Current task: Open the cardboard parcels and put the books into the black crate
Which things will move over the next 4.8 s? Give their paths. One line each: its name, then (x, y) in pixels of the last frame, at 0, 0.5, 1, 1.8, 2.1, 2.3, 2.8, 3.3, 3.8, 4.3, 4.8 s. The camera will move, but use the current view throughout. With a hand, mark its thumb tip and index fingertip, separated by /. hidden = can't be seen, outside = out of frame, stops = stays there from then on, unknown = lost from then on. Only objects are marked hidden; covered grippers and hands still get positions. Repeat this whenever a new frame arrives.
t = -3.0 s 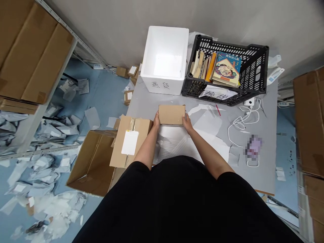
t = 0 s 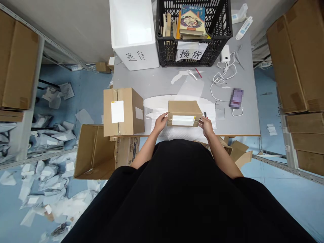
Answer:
small cardboard parcel: (184, 113) (183, 122) (181, 124) (182, 119) (183, 119) (183, 121) stops
left hand: (167, 118)/(169, 114) (167, 119)/(165, 122) (167, 122)/(168, 123) (167, 122)/(169, 124) (167, 123)/(168, 125) (168, 124)/(167, 126) (166, 126)/(168, 125) (168, 124)/(169, 122) (166, 116)/(169, 122) (166, 127)/(168, 124) (167, 126)/(168, 123)

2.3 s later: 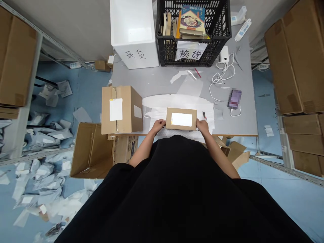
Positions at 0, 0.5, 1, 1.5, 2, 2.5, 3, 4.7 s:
small cardboard parcel: (181, 119) (179, 121) (180, 120) (180, 121) (179, 123) (179, 121) (180, 118) (183, 112)
left hand: (166, 122)/(165, 125) (165, 125)/(167, 124) (166, 123)/(168, 121) (164, 114)/(168, 121) (164, 125)/(166, 123) (165, 125)/(167, 122) (165, 115)/(166, 119) (164, 111)/(170, 115)
right hand: (196, 120)/(196, 126) (193, 126)/(191, 126) (194, 124)/(191, 122) (193, 115)/(194, 123) (192, 125)/(189, 123) (189, 127)/(187, 123) unknown

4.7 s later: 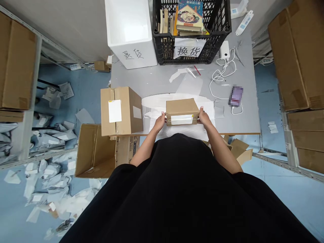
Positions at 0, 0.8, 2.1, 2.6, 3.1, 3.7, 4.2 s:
red and black utility knife: (202, 116) (202, 116) (179, 115) (171, 115) (172, 115) (180, 116) (189, 117)
left hand: (163, 111)/(169, 115) (165, 115)/(168, 117) (173, 120)/(166, 107) stops
right hand: (200, 106)/(194, 113) (198, 118)/(196, 119) (184, 118)/(181, 115) (177, 118)/(174, 115) (178, 118)/(175, 116) (187, 119)/(182, 116) (196, 119)/(191, 116)

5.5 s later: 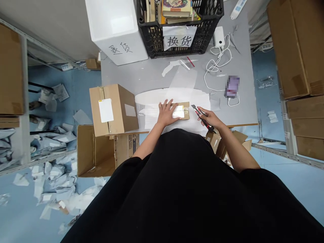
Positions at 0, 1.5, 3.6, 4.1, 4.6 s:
right hand: (198, 115)/(196, 107) (196, 121)/(193, 113) unknown

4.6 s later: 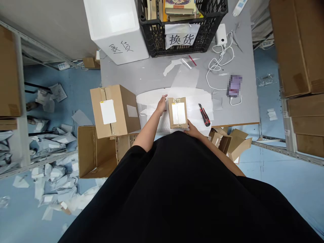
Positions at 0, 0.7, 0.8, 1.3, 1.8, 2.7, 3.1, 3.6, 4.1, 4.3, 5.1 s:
red and black utility knife: (205, 115) (205, 115) (205, 115) (205, 115) (205, 111) (208, 118) (206, 119) (207, 125) (204, 119) (200, 116) (206, 122)
left hand: (165, 96)/(168, 97) (162, 111)/(164, 111) (163, 113)/(164, 114) (162, 113)/(161, 113) (186, 118)/(179, 103) (188, 119)/(179, 103) (188, 119)/(179, 103) (188, 119)/(179, 103) (182, 118)/(177, 109) (179, 120)/(175, 111) (177, 120)/(173, 113)
right hand: (182, 132)/(181, 120) (194, 103)/(190, 101) (192, 102)/(188, 100) (198, 111)/(196, 109) (202, 115)/(203, 112) (199, 116)/(197, 108) (200, 119)/(196, 110) (200, 124)/(196, 116) (203, 119)/(201, 115) (201, 118)/(200, 114) (185, 119)/(184, 111)

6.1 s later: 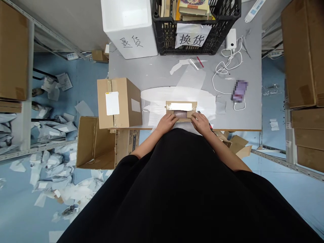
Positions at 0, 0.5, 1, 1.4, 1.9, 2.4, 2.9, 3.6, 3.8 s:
left hand: (174, 122)/(178, 119) (170, 121)/(176, 120) (169, 114)/(170, 106) (167, 109)/(169, 100) (166, 104)/(168, 105) (168, 103)/(169, 103) (172, 101)/(171, 100) (162, 111)/(159, 105) (162, 112)/(160, 108)
right hand: (192, 120)/(189, 120) (191, 121)/(187, 121) (193, 115)/(193, 108) (195, 109)/(193, 102) (194, 102)/(192, 105) (194, 101)/(194, 104) (189, 105)/(194, 100) (202, 110)/(202, 105) (202, 112)/(204, 108)

